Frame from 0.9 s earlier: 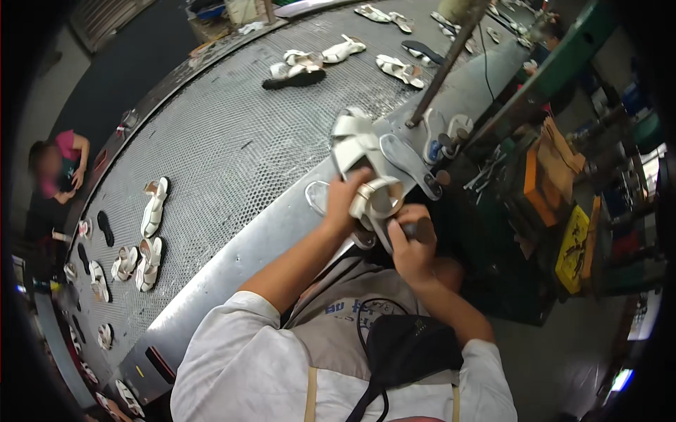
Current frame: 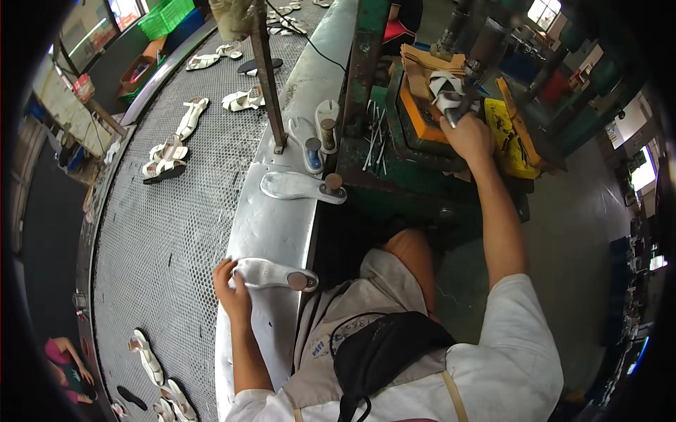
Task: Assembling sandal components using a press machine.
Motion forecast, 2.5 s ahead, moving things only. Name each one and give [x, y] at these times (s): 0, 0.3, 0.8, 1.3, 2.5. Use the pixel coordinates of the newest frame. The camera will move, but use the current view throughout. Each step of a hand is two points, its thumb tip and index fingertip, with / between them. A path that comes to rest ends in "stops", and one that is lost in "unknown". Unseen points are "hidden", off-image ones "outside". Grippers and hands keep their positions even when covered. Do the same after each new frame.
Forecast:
white strappy sandal on a metal last: [449, 97] [441, 76] [431, 83] [467, 79] [475, 72]
white strappy sandal with black sole: [180, 401] [180, 401] [180, 401] [180, 401] [208, 357]
left hand: [237, 273]/[235, 262] [238, 285]/[236, 279] [235, 308]/[232, 300] [208, 386]/[202, 393] [227, 374]/[216, 351]
right hand: [443, 115]/[465, 121] [438, 100]/[456, 108] [435, 119]/[466, 119] [480, 98]/[488, 94] [483, 78]/[498, 83]

